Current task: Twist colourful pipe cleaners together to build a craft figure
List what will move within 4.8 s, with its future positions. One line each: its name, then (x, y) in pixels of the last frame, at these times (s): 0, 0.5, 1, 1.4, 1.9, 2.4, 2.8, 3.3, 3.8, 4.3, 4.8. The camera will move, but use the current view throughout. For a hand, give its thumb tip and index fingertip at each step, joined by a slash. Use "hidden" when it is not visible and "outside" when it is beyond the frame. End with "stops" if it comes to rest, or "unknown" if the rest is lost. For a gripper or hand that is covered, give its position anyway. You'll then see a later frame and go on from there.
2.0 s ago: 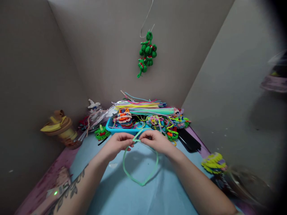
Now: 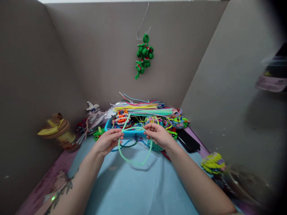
light green pipe cleaner loop: (135, 146) (138, 154) (138, 162) (137, 164) (141, 155) (139, 156) (137, 157) (135, 160) (135, 167) (140, 167) (140, 160)
left hand: (123, 134)/(122, 131) (133, 140)/(132, 138) (139, 143)/(135, 143) (138, 148)/(135, 145) (137, 144)/(138, 144) (137, 146)/(141, 143) (139, 149)/(140, 149) (137, 143)/(136, 139) (136, 141)/(136, 135) (131, 137)/(124, 124) (135, 144)/(138, 144)
right hand: (144, 132)/(144, 129) (138, 138)/(139, 134) (135, 144)/(138, 144) (135, 148)/(137, 147) (141, 139)/(140, 140) (138, 142)/(137, 145) (136, 146)/(141, 142) (135, 145)/(138, 149) (133, 148)/(135, 151) (135, 145)/(136, 148) (139, 139)/(141, 142)

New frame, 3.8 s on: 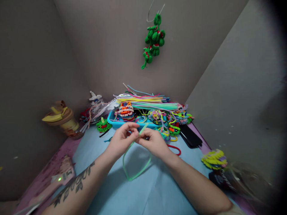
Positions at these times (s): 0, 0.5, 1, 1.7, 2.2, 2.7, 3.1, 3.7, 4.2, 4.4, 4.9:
light green pipe cleaner loop: (137, 157) (142, 158) (142, 151) (139, 162) (141, 157) (141, 155) (143, 159) (141, 154) (132, 140) (135, 138) (133, 126)
left hand: (139, 133)/(139, 127) (135, 128)/(128, 116) (138, 136)/(141, 136) (142, 140)/(139, 142) (140, 138)/(138, 141) (139, 140)/(137, 142) (138, 139)/(135, 141) (135, 131)/(131, 136) (120, 117)/(119, 122) (122, 119)/(119, 125) (118, 118)/(116, 121)
right hand: (135, 139)/(137, 142) (138, 137)/(139, 140) (142, 131)/(144, 134) (141, 136)/(143, 138) (143, 135)/(142, 138) (144, 137)/(143, 141) (144, 137)/(139, 138) (143, 133)/(141, 131) (139, 130)/(138, 128) (147, 122)/(146, 127) (159, 114)/(157, 122)

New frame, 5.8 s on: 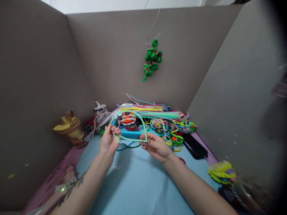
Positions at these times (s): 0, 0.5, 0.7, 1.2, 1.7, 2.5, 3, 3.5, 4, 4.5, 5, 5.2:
light green pipe cleaner loop: (129, 126) (137, 124) (144, 127) (138, 127) (138, 127) (139, 125) (139, 127) (140, 126) (143, 150) (139, 178) (141, 172) (143, 194)
left hand: (111, 125)/(110, 128) (118, 125)/(118, 127) (127, 132)/(128, 133) (125, 131)/(125, 131) (125, 129)/(124, 132) (129, 130)/(129, 130) (131, 131)/(130, 133) (130, 131)/(129, 135) (129, 158)/(123, 167) (123, 182)/(119, 189) (126, 174)/(119, 179) (125, 173)/(122, 179)
right hand: (147, 140)/(143, 138) (155, 135)/(154, 135) (163, 130)/(162, 132) (152, 133)/(153, 134) (152, 131)/(153, 132) (152, 130)/(153, 131) (152, 129)/(154, 131) (153, 129)/(154, 132) (157, 152)/(158, 148) (156, 182)/(153, 178) (143, 161)/(139, 162) (130, 166)/(127, 163)

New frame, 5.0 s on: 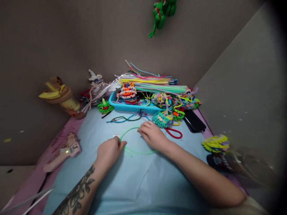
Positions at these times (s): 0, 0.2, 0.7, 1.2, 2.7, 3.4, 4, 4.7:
light green pipe cleaner loop: (139, 141) (140, 157) (136, 124) (143, 104) (151, 101) (151, 103) (151, 106) (150, 103)
left hand: (124, 142)/(118, 146) (123, 142)/(121, 146) (130, 107)/(127, 105) (142, 86)/(142, 81) (143, 87)/(143, 88) (145, 87)/(146, 87) (149, 86)/(146, 87) (148, 89)/(146, 83)
right hand: (141, 132)/(138, 133) (129, 136)/(126, 134) (137, 100)/(134, 101) (153, 84)/(151, 86) (158, 84)/(154, 86) (152, 87)/(151, 91) (151, 87)/(150, 92) (156, 84)/(154, 87)

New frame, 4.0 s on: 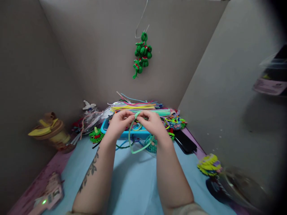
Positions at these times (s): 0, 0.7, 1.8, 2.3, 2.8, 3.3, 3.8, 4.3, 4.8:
light green pipe cleaner loop: (140, 134) (139, 131) (138, 131) (136, 127) (132, 129) (137, 134) (140, 139) stops
left hand: (136, 117)/(134, 117) (136, 120)/(134, 114) (119, 113)/(116, 103) (134, 119)/(134, 123) (127, 119)/(127, 123) (138, 122)/(138, 121) (136, 125)/(144, 121) (139, 126)/(142, 124) (136, 122)/(139, 118)
right hand: (138, 117)/(137, 121) (142, 114)/(141, 116) (134, 119)/(134, 123) (139, 111)/(140, 114) (139, 115)/(140, 118) (140, 120)/(141, 123) (143, 125)/(142, 128) (143, 125)/(145, 128) (144, 121)/(143, 124)

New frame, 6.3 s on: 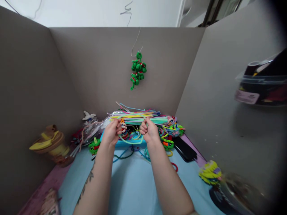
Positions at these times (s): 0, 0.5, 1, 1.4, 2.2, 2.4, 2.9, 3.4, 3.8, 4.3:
light green pipe cleaner loop: (133, 131) (132, 130) (131, 123) (131, 120) (133, 120) (133, 120) (134, 121) (133, 131) (135, 145) (133, 139)
left hand: (118, 117)/(120, 121) (118, 120)/(119, 123) (111, 118)/(112, 119) (115, 118)/(117, 119) (118, 117)/(119, 121) (120, 118)/(119, 122) (119, 118)/(119, 122) (118, 118)/(119, 122) (131, 127)/(130, 134) (131, 126)/(128, 132)
right hand: (148, 114)/(146, 122) (146, 117)/(146, 122) (150, 115)/(146, 116) (147, 116)/(146, 117) (146, 117)/(149, 120) (146, 117)/(150, 120) (148, 118)/(150, 122) (149, 115)/(143, 117) (135, 129)/(131, 123) (139, 125)/(137, 127)

